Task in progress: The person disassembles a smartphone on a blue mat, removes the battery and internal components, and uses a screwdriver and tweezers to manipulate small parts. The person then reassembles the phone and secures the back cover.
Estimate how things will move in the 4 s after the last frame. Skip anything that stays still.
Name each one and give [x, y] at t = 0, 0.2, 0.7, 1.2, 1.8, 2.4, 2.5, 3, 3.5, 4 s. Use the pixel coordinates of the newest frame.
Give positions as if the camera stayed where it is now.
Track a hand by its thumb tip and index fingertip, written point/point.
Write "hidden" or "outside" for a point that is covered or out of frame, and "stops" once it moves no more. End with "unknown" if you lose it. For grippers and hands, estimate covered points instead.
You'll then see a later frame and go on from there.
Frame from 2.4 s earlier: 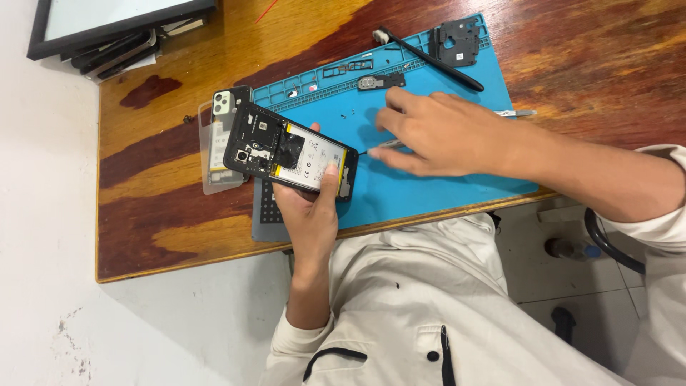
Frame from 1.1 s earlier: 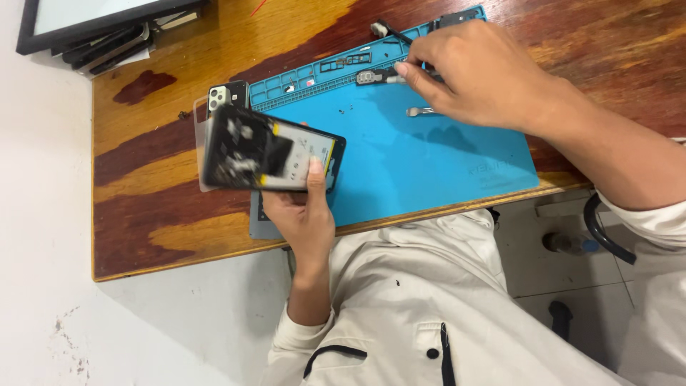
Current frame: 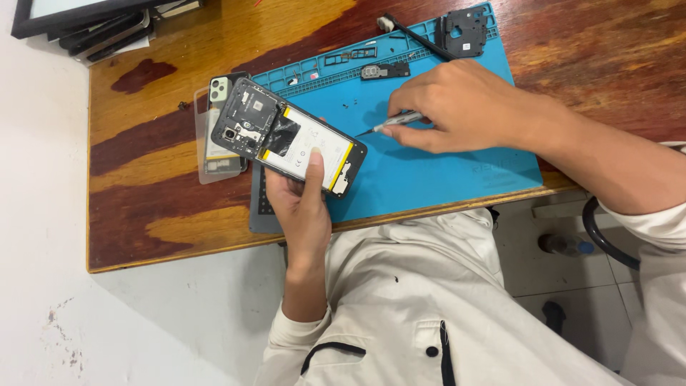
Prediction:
opened black smartphone: [289, 139] [272, 149] [353, 185] [362, 159] stops
gray precision screwdriver: [402, 120] [410, 93] [419, 64] [436, 48] [436, 33] [435, 44] [433, 51] [434, 65] [431, 53] [421, 71]
left hand: [316, 154]/[295, 129] [294, 157]/[267, 133] [365, 182]/[360, 155] [364, 95]/[366, 79] [361, 103]/[362, 96] [363, 87]/[355, 78] [362, 81]/[356, 73] [372, 70]/[363, 70] [354, 32]/[356, 69] [351, 24]/[359, 62]
right hand: [392, 134]/[400, 116] [397, 110]/[407, 90] [407, 79]/[421, 64] [421, 61]/[433, 47] [430, 48]/[429, 30] [426, 57]/[421, 36] [424, 63]/[420, 42] [422, 77]/[422, 61] [420, 65]/[419, 46] [410, 81]/[409, 65]

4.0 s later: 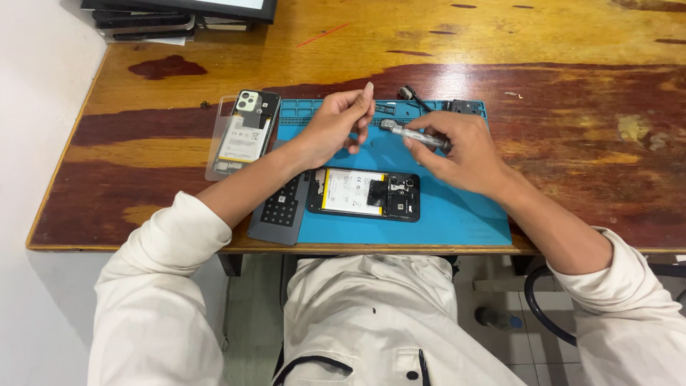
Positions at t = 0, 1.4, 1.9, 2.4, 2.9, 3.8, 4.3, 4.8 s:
gray precision screwdriver: [419, 137] [420, 132] [421, 133] [435, 119] [431, 122] [444, 111] [442, 124] [430, 138]
left hand: [369, 86]/[366, 118] [382, 110]/[375, 133] [386, 121]/[376, 137] [367, 97]/[365, 126] [378, 114]/[369, 139] [396, 135]/[387, 147] [412, 161]/[417, 173] [416, 175]/[413, 184]
right hand: [409, 142]/[410, 130] [410, 137]/[412, 129] [414, 140]/[413, 125] [427, 125]/[438, 112] [429, 121]/[435, 110] [438, 114]/[474, 91] [432, 123]/[458, 93] [420, 143]/[436, 112]

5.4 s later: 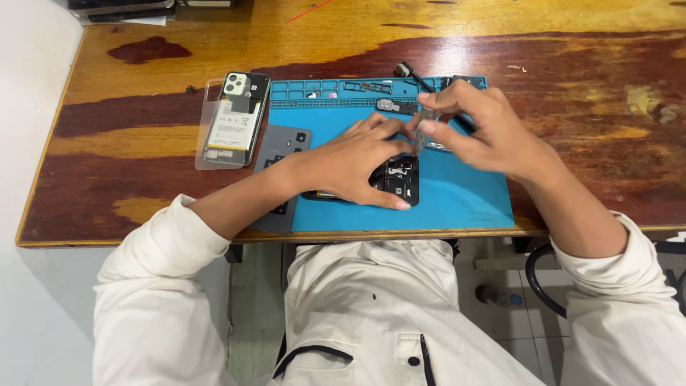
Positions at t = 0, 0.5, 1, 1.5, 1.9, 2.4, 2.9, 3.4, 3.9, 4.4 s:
gray precision screwdriver: [423, 127] [427, 128] [428, 126] [418, 131] [412, 136] [412, 134] [428, 103] [430, 90] stops
left hand: [403, 210]/[411, 156] [399, 213]/[412, 160] [375, 123]/[388, 108] [347, 137]/[352, 122] [341, 139]/[347, 131] [346, 139]/[352, 129] [357, 114]/[351, 116] [366, 106]/[367, 124] stops
right hand: [423, 127]/[430, 107] [433, 118]/[437, 111] [430, 133]/[439, 111] [423, 142]/[428, 119] [417, 138]/[419, 129] [416, 133]/[417, 121] [437, 92]/[441, 71] [451, 87]/[466, 67] [449, 94]/[471, 78] [449, 94]/[469, 78]

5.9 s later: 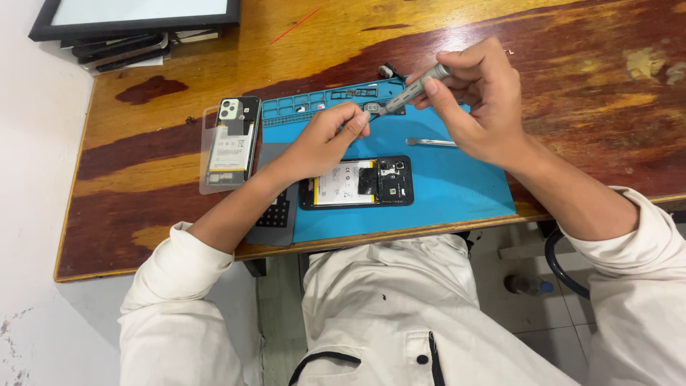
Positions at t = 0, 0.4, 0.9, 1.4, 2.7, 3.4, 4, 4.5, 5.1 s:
gray precision screwdriver: [411, 91] [409, 95] [408, 96] [411, 96] [400, 127] [391, 132] stops
left hand: [365, 119]/[362, 138] [364, 116]/[364, 136] [365, 116]/[366, 135] [368, 119]/[369, 132] [381, 145]/[381, 162] [348, 119]/[350, 112] [348, 131]/[360, 126] [351, 140]/[356, 129] [357, 129]/[347, 124]
right hand: [431, 83]/[445, 63] [430, 86]/[445, 69] [428, 89]/[445, 73] [429, 87]/[445, 71] [408, 117]/[416, 101] [403, 136]/[390, 121] [403, 144]/[390, 115] [405, 150]/[392, 113] [397, 143]/[390, 108]

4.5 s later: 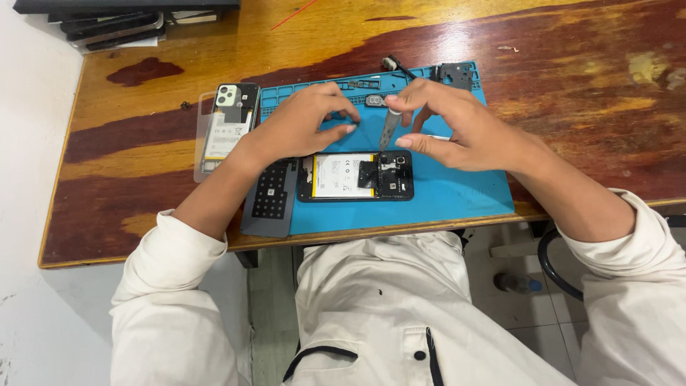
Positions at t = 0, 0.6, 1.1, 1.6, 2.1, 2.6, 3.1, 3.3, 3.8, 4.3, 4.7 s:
opened black smartphone: [355, 177] [355, 177] [358, 178] [372, 162] [354, 168] stops
gray precision screwdriver: [390, 127] [392, 125] [417, 93] [419, 86] [425, 81] [419, 88] stops
left hand: [350, 133]/[356, 123] [356, 122]/[347, 116] [379, 192]/[378, 184] [386, 198]/[383, 192] [376, 137]/[371, 141] [365, 99]/[366, 117] stops
right hand: [405, 146]/[394, 108] [397, 138]/[392, 102] [416, 100]/[427, 56] [418, 92]/[432, 46] [423, 86]/[444, 45] [431, 92]/[469, 72] [427, 92]/[461, 72] stops

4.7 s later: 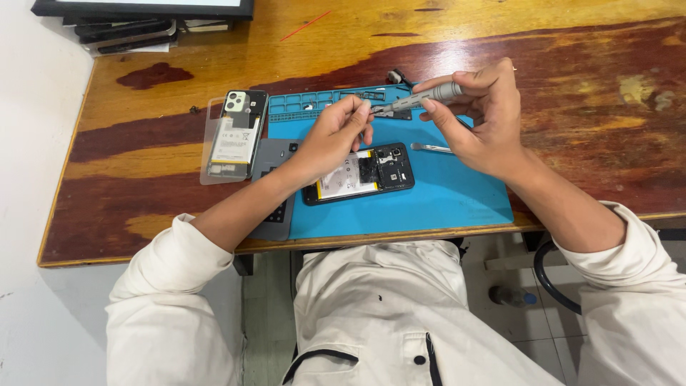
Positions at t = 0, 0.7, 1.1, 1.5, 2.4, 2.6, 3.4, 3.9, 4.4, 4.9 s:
gray precision screwdriver: [420, 98] [427, 96] [430, 94] [429, 96] [418, 130] [410, 139] [409, 149] [406, 163] [410, 158] [408, 144]
left hand: [368, 106]/[372, 124] [373, 114]/[372, 126] [379, 125]/[377, 134] [382, 136]/[378, 140] [386, 204]/[403, 178] [384, 211]/[403, 184] [382, 201]/[401, 174] [353, 128]/[358, 118] [360, 141]/[357, 133] [363, 118]/[355, 117]
right hand: [430, 101]/[463, 83] [434, 98]/[468, 76] [435, 97]/[467, 66] [430, 103]/[459, 62] [417, 130]/[425, 96] [408, 141]/[409, 111] [413, 155]/[411, 129] [418, 170]/[408, 153] [425, 166]/[418, 151] [413, 155]/[406, 125]

